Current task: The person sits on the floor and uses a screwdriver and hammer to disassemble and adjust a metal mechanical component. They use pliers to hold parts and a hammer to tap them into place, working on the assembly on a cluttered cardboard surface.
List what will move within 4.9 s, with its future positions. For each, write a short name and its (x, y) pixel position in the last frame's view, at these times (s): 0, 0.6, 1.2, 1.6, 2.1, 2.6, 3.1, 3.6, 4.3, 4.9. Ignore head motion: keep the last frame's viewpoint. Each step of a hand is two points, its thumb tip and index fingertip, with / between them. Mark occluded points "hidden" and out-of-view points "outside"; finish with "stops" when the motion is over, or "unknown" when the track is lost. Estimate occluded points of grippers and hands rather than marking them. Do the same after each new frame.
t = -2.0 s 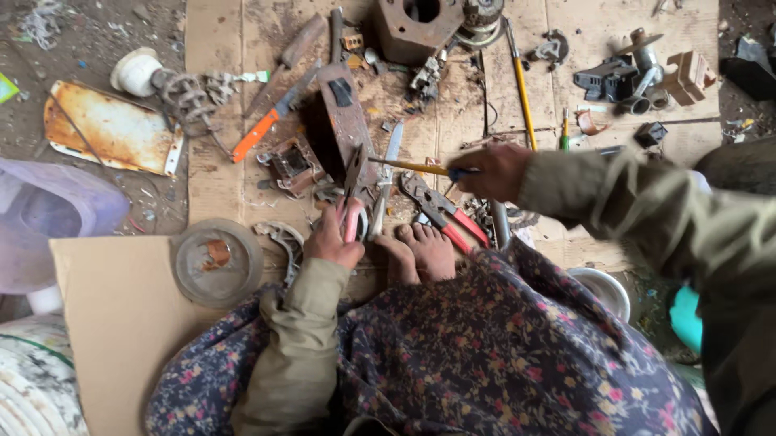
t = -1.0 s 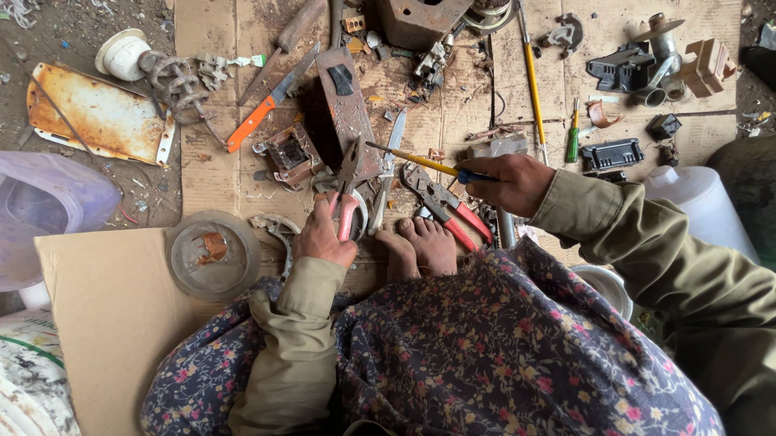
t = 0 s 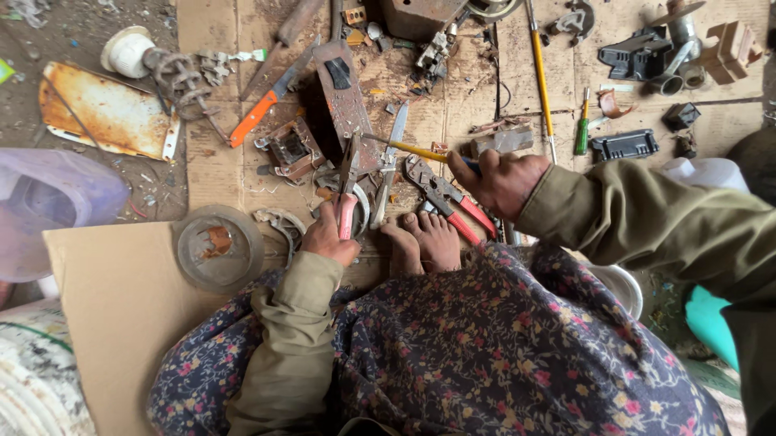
yellow screwdriver with blue handle: (424, 153) (418, 147) (418, 105) (300, 87) (313, 92) (317, 79) (418, 159) (417, 168) (418, 180) (418, 181)
pink-handled pliers: (347, 196) (336, 197) (327, 197) (322, 200) (325, 199) (328, 195) (338, 190) stops
left hand: (346, 242)/(331, 211) (344, 246)/(327, 208) (319, 237)/(317, 188) (323, 243)/(319, 187) (327, 241)/(321, 185) (326, 233)/(321, 182) (338, 224)/(323, 181) (345, 232)/(315, 178) (341, 235)/(318, 179) (338, 234)/(318, 181)
right hand: (475, 175)/(449, 152) (459, 173)/(451, 156) (448, 161)/(449, 156) (351, 143)/(349, 126) (360, 141)/(357, 128) (352, 136)/(358, 118) (458, 193)/(454, 182) (461, 193)/(458, 207) (462, 201)/(457, 216) (462, 202)/(463, 219)

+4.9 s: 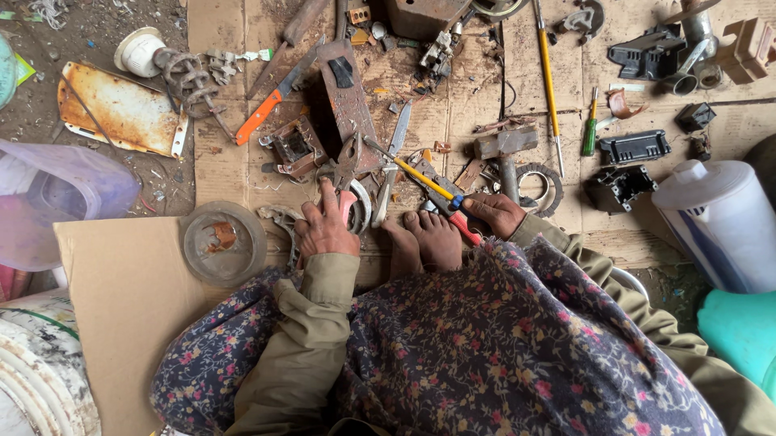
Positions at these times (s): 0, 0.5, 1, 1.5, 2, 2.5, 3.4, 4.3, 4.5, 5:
yellow screwdriver with blue handle: (424, 180) (425, 178) (425, 179) (426, 177) (423, 169) (415, 171) (395, 110) stops
hammer with metal handle: (507, 162) (507, 162) (507, 162) (507, 162) (507, 162) (507, 162) (509, 168) (489, 107) (406, 144) (445, 135)
left hand: (342, 232)/(324, 180) (344, 234)/(325, 180) (346, 235)/(325, 180) (343, 231)/(326, 179) (346, 229)/(328, 180) (350, 231)/(328, 177) (346, 229)/(339, 189) (358, 226)/(331, 176) (355, 225)/(325, 177) (359, 224)/(348, 185)
right hand: (467, 202)/(469, 220) (469, 202)/(467, 218) (470, 202)/(462, 216) (471, 198)/(459, 210) (468, 193)/(465, 185) (465, 201)/(462, 170) (496, 209)/(518, 197) (495, 185)/(506, 161) (452, 195)/(457, 175) (476, 203)/(486, 182)

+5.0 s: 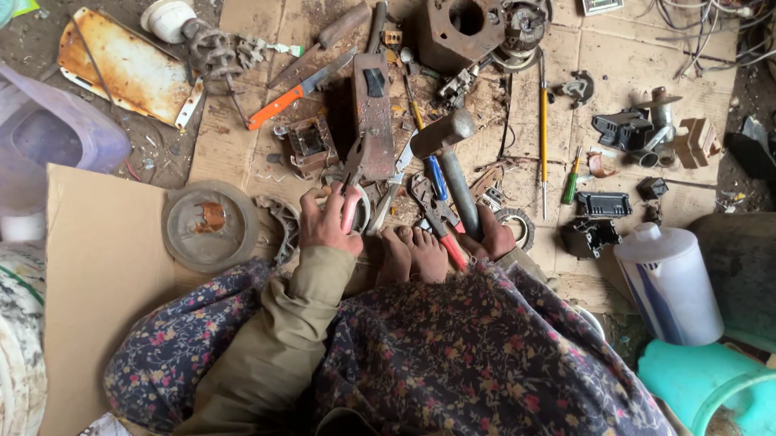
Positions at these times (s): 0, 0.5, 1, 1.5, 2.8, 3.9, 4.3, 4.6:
pink-handled pliers: (349, 190) (347, 190) (332, 187) (337, 192) (338, 218) (349, 201) (331, 211) (339, 207)
hammer with metal handle: (450, 163) (435, 156) (455, 167) (434, 153) (508, 157) (509, 181) stops
small metal part: hidden hidden (378, 139) (378, 139) hidden (373, 231) stops
left hand: (347, 234)/(346, 193) (348, 230)/(333, 197) (329, 236)/(335, 189) (335, 240)/(330, 193) (336, 258)/(331, 222) (370, 236)/(359, 210) (349, 237)/(352, 219) (357, 235)/(342, 239)
right hand: (460, 233)/(471, 215) (447, 229)/(454, 205) (456, 236)/(463, 209) (446, 227)/(455, 205) (500, 204)/(504, 195) (383, 244)/(382, 233) (375, 239)/(373, 237) (385, 238)/(380, 238)

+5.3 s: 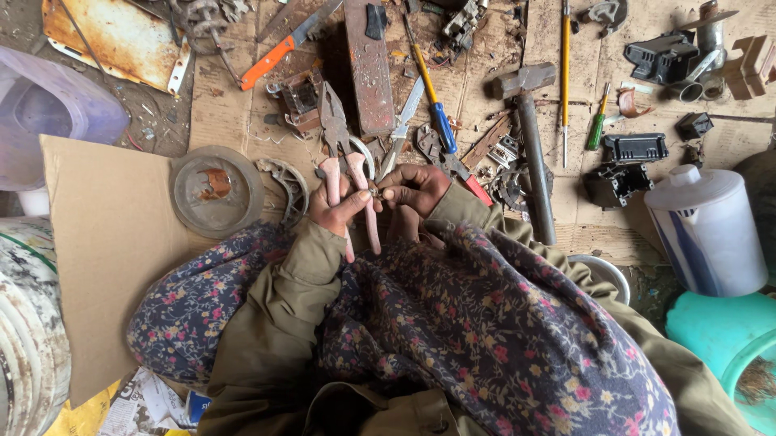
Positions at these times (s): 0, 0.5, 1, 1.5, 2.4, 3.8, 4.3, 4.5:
pink-handled pliers: (343, 165) (300, 197) (294, 182) (362, 148) (326, 172) (324, 129) (311, 120) (321, 123)
hammer with metal handle: (529, 121) (529, 121) (529, 121) (529, 121) (529, 121) (429, 74) outside outside
small metal part: (375, 191) (381, 186) (389, 180) (396, 174) (370, 99) hidden hidden hidden
left hand: (365, 193)/(362, 183) (334, 208)/(333, 188) (340, 200)/(336, 179) (387, 176)/(379, 159) (346, 206)/(334, 188) (340, 160)/(323, 118) (336, 159)/(320, 139) (341, 163)/(324, 150)
right hand: (387, 194)/(382, 194) (628, 212)/(628, 204) outside (405, 186)/(394, 163) (376, 115)/(374, 82) (427, 142)/(448, 140) (774, 114)/(730, 62) (578, 81)/(577, 49)

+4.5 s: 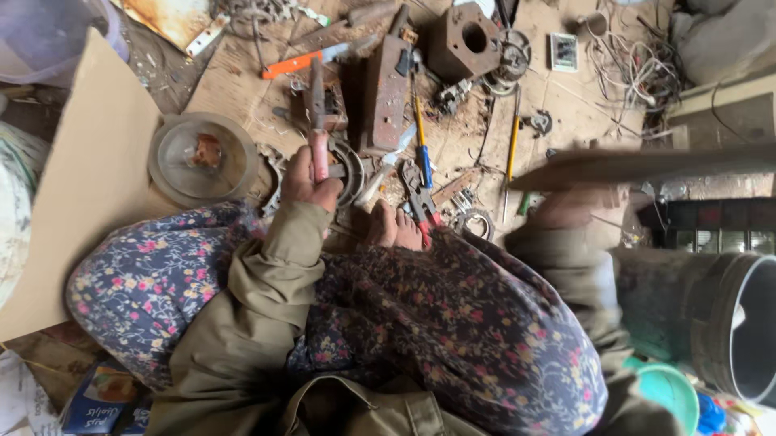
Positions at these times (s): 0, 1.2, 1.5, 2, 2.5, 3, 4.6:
pink-handled pliers: (319, 138) (320, 126) (319, 134) (320, 132) (331, 162) (328, 177) (328, 177)
hammer with metal handle: (679, 163) (476, 111) (754, 151) (407, 134) (711, 193) (628, 204) (542, 75)
left hand: (336, 176)/(323, 160) (334, 157)/(322, 112) (337, 165)/(324, 148) (334, 156)/(324, 115) (337, 195)/(323, 153) (409, 141)/(401, 123) (392, 145)/(383, 102)
right hand: (564, 150)/(555, 134) (475, 200)/(482, 189) (766, 184)/(751, 151) (431, 176)/(435, 193) (669, 226)/(616, 220) (549, 266)/(531, 249) (503, 181)/(503, 169)

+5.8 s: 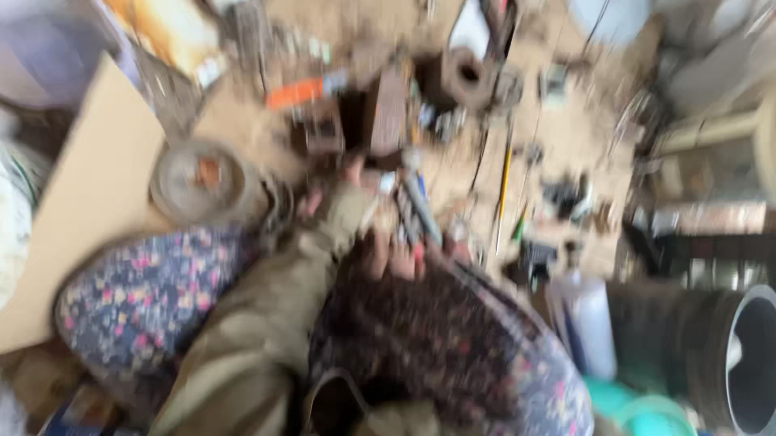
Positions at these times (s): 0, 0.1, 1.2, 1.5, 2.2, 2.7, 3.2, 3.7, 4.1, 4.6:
hammer with metal handle: (412, 188) (420, 179) (438, 179) (465, 202) (474, 203) (474, 203) (474, 203) (472, 205) (483, 193) (405, 174)
small metal part: hidden hidden (369, 165) (372, 193) (380, 254) (378, 228) (379, 230) (359, 172) (355, 176) (358, 179)
left hand: (383, 171)/(374, 129) (378, 169)/(376, 133) (372, 175)/(366, 141) (366, 173)/(369, 162) (383, 254)/(374, 218) (383, 243)/(381, 220) (376, 236)/(372, 217) (366, 167)/(365, 159) (365, 178)/(361, 156) (370, 186)/(362, 156)
right hand: (410, 222)/(420, 212) (431, 226)/(428, 228) (434, 225)/(433, 234) (455, 232)/(447, 250) (381, 253)/(381, 254) (392, 232)/(388, 238) (389, 232)/(382, 229) (447, 232)/(465, 233) (472, 241)/(477, 239) (413, 226)/(422, 220)

